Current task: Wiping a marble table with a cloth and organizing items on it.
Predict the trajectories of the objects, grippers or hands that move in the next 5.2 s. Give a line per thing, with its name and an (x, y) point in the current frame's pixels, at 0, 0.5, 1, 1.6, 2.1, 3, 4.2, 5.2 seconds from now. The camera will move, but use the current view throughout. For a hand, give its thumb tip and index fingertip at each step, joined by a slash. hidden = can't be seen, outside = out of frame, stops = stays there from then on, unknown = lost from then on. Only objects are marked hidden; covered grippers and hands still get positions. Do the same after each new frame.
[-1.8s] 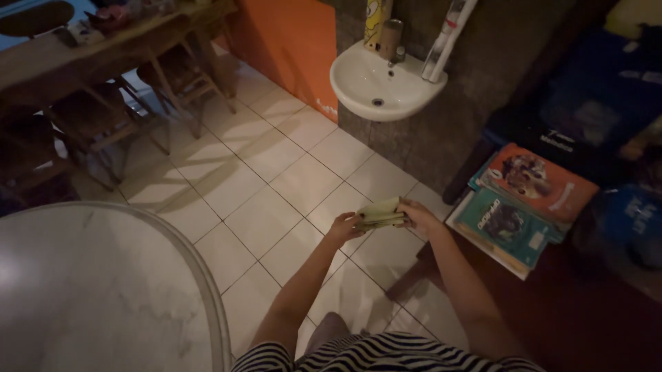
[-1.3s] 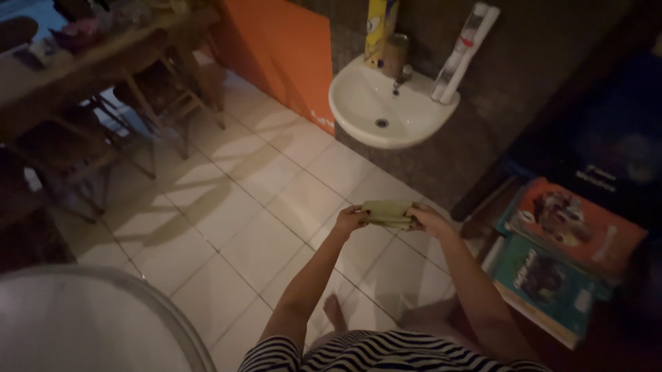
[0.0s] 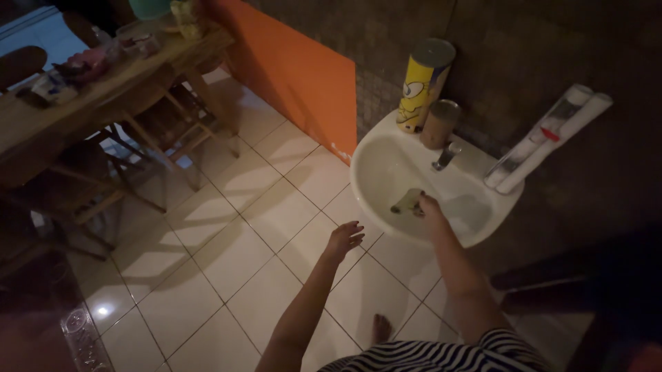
green folded cloth: (409, 202) (400, 216) (401, 214) (422, 206) (422, 206) (422, 206) hidden hidden
left hand: (355, 225)/(358, 221) (359, 230)/(361, 226) (360, 232)/(363, 227) (343, 266)/(344, 259) (342, 298)/(345, 291) outside outside outside
right hand: (415, 195)/(414, 198) (423, 218)/(423, 220) (414, 215)/(411, 211) (379, 238)/(378, 229) (376, 275)/(373, 267) (363, 370)/(357, 362) outside outside

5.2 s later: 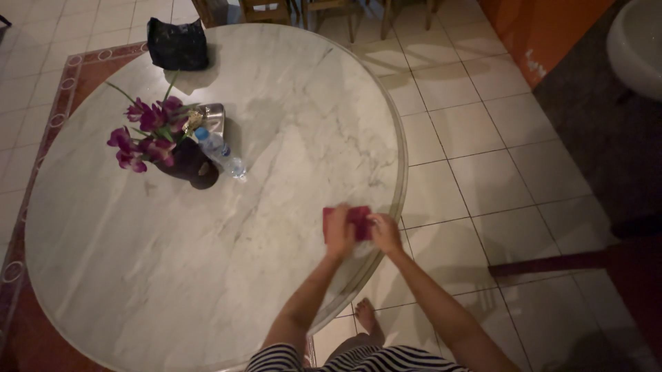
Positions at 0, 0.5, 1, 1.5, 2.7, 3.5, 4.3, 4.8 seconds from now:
red folded cloth: (348, 224) (353, 219) (356, 217) (360, 217) (359, 216) (352, 225) (284, 270) (266, 230)
left hand: (350, 224)/(347, 206) (283, 225)/(262, 217) (285, 222)/(263, 215) (287, 224)/(265, 216) (285, 226)/(263, 218) (285, 225)/(262, 217) (247, 224)/(236, 206) (226, 225)/(217, 207)
right hand: (376, 223)/(369, 215) (336, 232)/(331, 216) (339, 230)/(335, 213) (346, 227)/(349, 207) (348, 223)/(360, 204) (347, 223)/(361, 210) (278, 267)/(297, 255) (263, 231)/(279, 215)

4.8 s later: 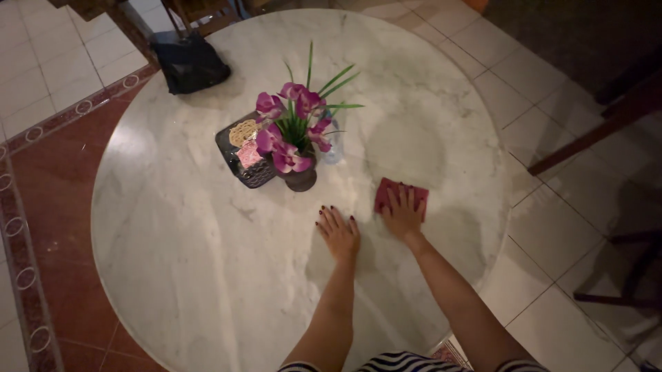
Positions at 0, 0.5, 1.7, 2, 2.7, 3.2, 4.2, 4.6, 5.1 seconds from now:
red folded cloth: (401, 199) (354, 187) (465, 181) (411, 205) (458, 196) (427, 248) (440, 267) (461, 196) (434, 223)
right hand: (383, 208)/(390, 187) (343, 200)/(338, 185) (445, 181)/(460, 169) (396, 210)/(410, 192) (438, 200)/(450, 183) (412, 257)/(418, 236) (423, 275)/(429, 253) (439, 197)/(451, 180) (414, 224)/(427, 206)

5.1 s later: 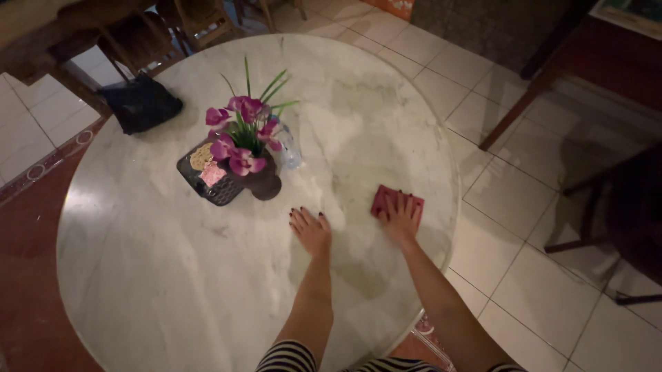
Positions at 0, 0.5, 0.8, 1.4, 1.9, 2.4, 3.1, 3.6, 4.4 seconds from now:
red folded cloth: (397, 207) (389, 238) (378, 275) (371, 233) (373, 194) (335, 233) (312, 186) (418, 211) (321, 217)
left hand: (319, 213)/(299, 205) (296, 237)/(277, 227) (295, 242)/(276, 233) (301, 242)/(282, 232) (304, 241)/(286, 230) (306, 241)/(288, 230) stops
right hand: (380, 212)/(388, 193) (371, 245)/(379, 224) (361, 283)/(368, 261) (351, 240)/(359, 220) (353, 199)/(364, 183) (321, 244)/(323, 225) (296, 191)/(303, 173) (401, 211)/(417, 198) (306, 223)/(313, 203)

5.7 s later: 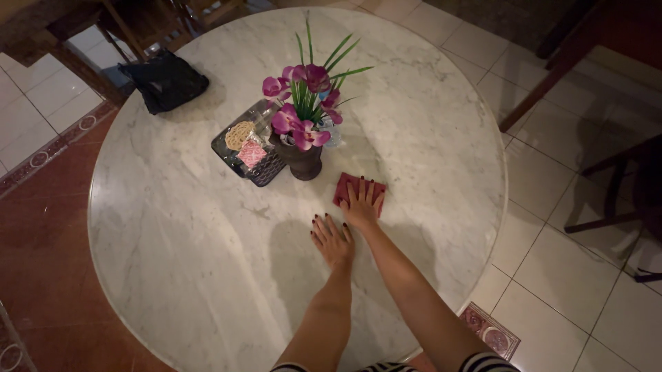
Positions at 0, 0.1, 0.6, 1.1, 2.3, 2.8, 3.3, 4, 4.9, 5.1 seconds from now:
red folded cloth: (360, 194) (359, 194) (359, 192) (361, 203) (353, 238) (317, 197) (306, 212) (318, 209) (311, 226) (372, 242)
left hand: (344, 225)/(325, 214) (344, 225)/(326, 214) (343, 221)/(326, 211) (343, 220)/(326, 208) (284, 233)/(269, 220) (277, 240)/(261, 226) (278, 239)/(264, 226) (277, 238)/(265, 224) (281, 239)/(269, 225) (279, 241)/(269, 229)
right hand: (343, 201)/(350, 181) (342, 201)/(350, 181) (341, 199)/(349, 179) (346, 212)/(349, 191) (335, 241)/(347, 222) (298, 200)/(311, 183) (290, 225)/(293, 203) (300, 217)/(311, 196) (295, 234)/(303, 213) (353, 245)/(368, 230)

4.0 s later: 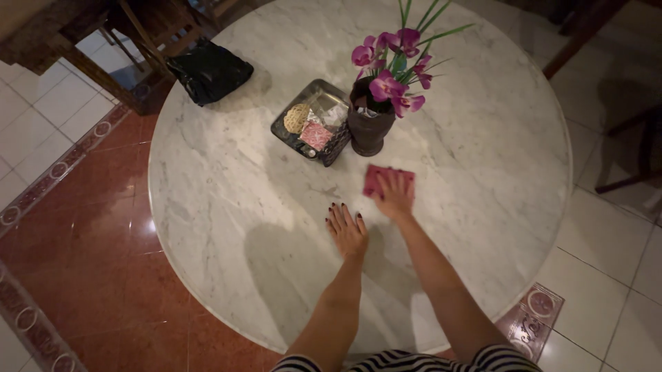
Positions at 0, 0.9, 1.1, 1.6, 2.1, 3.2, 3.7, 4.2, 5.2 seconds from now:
red folded cloth: (389, 184) (386, 202) (451, 211) (497, 251) (382, 264) (408, 267) (392, 239) (367, 201) (342, 209)
left hand: (358, 215)/(342, 203) (362, 216)/(346, 203) (361, 218)/(347, 207) (372, 248)/(358, 233) (335, 269)/(314, 258) (339, 274)/(321, 262) (343, 271)/(325, 257) (345, 268)/(327, 254) (350, 265)/(328, 249)
right hand: (372, 194)/(380, 173) (370, 211)/(375, 189) (432, 216)/(446, 200) (474, 247)/(496, 234) (365, 276)/(369, 251) (386, 277)/(399, 250) (371, 250)/(381, 224) (347, 211)/(356, 186) (326, 220)/(331, 196)

